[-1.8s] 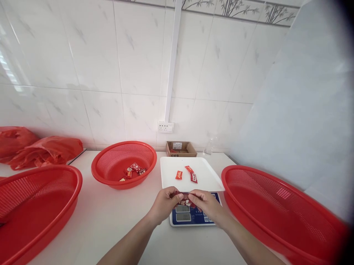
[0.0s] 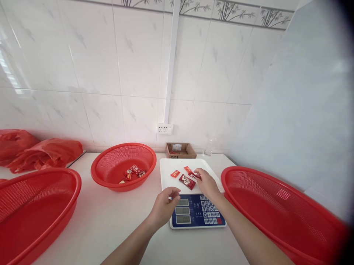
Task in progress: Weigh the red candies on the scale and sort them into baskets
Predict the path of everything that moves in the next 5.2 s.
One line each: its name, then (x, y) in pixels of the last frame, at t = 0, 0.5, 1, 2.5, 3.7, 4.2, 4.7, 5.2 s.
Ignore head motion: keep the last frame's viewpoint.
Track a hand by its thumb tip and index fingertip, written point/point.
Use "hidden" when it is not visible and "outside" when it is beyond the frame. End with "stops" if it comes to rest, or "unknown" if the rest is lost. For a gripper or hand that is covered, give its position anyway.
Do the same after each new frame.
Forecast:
small red candy with white label: (196, 175) (176, 188) (182, 193) hidden (194, 179) stops
orange-red candy with gold lettering: (175, 174) (175, 174) (175, 174) (174, 175) (176, 190) (192, 212) (191, 214) (189, 213)
left hand: (181, 196)/(181, 193) (177, 185)/(175, 183) (180, 188)/(180, 195) (166, 187)/(169, 193) (171, 191)/(172, 199) (188, 203)/(188, 217) (194, 206)/(190, 221) (188, 205)/(185, 217)
right hand: (198, 178)/(193, 173) (185, 192)/(178, 192) (185, 187)/(187, 198) (173, 177)/(173, 171) (178, 192)/(176, 185) (197, 210)/(199, 225) (194, 212)/(197, 227) (192, 207)/(193, 221)

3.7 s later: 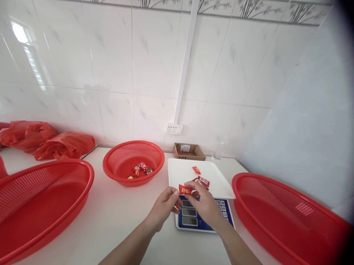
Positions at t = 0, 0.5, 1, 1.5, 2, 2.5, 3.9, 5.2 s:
large dark red candy packet: (199, 183) (199, 183) (199, 183) (199, 183) (199, 183) hidden (199, 183) (196, 176)
orange-red candy with gold lettering: (185, 190) (201, 214) (199, 216) (197, 214) (187, 183) (187, 183) (192, 179) (191, 178)
left hand: (180, 190)/(181, 198) (198, 204)/(197, 218) (204, 208)/(198, 223) (198, 206)/(194, 218) (182, 198)/(183, 207) (176, 197)/(178, 208) (186, 209)/(186, 219) (190, 218)/(190, 226)
right hand: (187, 192)/(184, 184) (207, 212)/(208, 227) (203, 213)/(206, 229) (201, 209)/(201, 223) (193, 180)/(195, 173) (185, 172)/(186, 166) (194, 183)/(192, 176) (191, 177)/(193, 170)

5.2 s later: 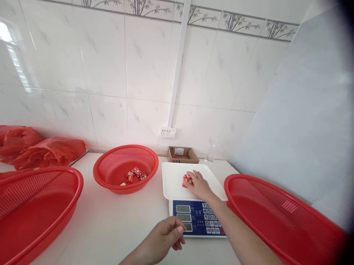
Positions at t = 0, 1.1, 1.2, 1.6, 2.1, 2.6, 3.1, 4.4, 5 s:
small red candy with white label: hidden (188, 177) (190, 177) (186, 173) (190, 193) (189, 212) (189, 212) (181, 203) (181, 185)
orange-red candy with gold lettering: (185, 183) (198, 190) (199, 190) (196, 181) (191, 183) stops
orange-red candy: hidden hidden (203, 183) (200, 182) (196, 180) stops
left hand: (184, 225)/(184, 233) (190, 178)/(189, 175) (192, 177)/(190, 173) (191, 174)/(189, 170) (191, 191)/(188, 194) (186, 201)/(187, 211) (188, 203)/(188, 214) (185, 201)/(186, 210) (170, 180)/(171, 180)
right hand: (185, 182)/(187, 174) (197, 180)/(197, 173) (197, 185)/(195, 177) (195, 182)/(192, 179) (196, 189)/(196, 201) (193, 206)/(194, 217) (192, 209)/(193, 218) (186, 202)/(186, 211) (191, 182)/(192, 178)

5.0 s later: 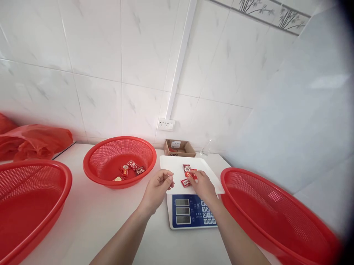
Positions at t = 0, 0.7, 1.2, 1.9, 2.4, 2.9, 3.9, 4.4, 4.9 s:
large dark red candy packet: (187, 169) (179, 168) (178, 168) (178, 168) (178, 168) (178, 168) (184, 170) stops
small red candy with white label: (186, 183) (186, 183) (186, 183) (186, 183) (186, 183) (186, 183) (186, 183) (184, 176) (184, 179)
orange-red candy with gold lettering: (189, 175) (184, 177) (190, 176) (190, 176) (196, 181) (197, 180) hidden hidden hidden
right hand: (190, 176)/(190, 172) (186, 168)/(180, 167) (189, 178)/(187, 173) (192, 171)/(190, 176) (193, 174)/(194, 179) (194, 181)/(193, 177) (187, 174)/(180, 170) (181, 179)/(179, 170) (184, 176)/(185, 165)

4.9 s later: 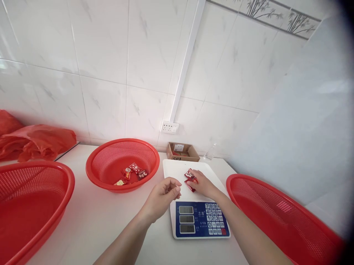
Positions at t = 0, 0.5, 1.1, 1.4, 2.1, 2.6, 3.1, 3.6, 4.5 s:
left hand: (182, 187)/(181, 188) (183, 188)/(182, 189) (184, 189)/(183, 189) (184, 191)/(184, 190) stops
right hand: (187, 181)/(189, 170) (187, 183)/(187, 171) (189, 183)/(190, 173) (188, 184)/(188, 174) (193, 186)/(191, 175) (196, 185)/(189, 175) (185, 184)/(183, 175) (189, 180)/(187, 173) (204, 187)/(199, 180)

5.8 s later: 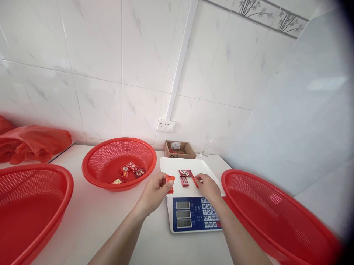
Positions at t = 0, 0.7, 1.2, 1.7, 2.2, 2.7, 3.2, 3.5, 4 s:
small red candy with white label: (184, 181) (191, 182) (193, 181) (190, 182) (192, 181) stops
orange-red candy: (170, 183) (170, 183) (172, 183) (173, 184) (175, 190) (186, 183) stops
left hand: (175, 180)/(171, 185) (175, 180)/(173, 185) (176, 182)/(174, 187) (177, 183)/(175, 188) (175, 186)/(176, 185) (177, 190)/(176, 176) (178, 191)/(178, 180) stops
right hand: (197, 179)/(195, 179) (190, 183)/(188, 180) (189, 180)/(187, 173) (187, 182)/(185, 171) (176, 192)/(172, 184) (189, 180)/(185, 175) (188, 181)/(184, 179) (195, 179)/(191, 176) (188, 179)/(187, 172)

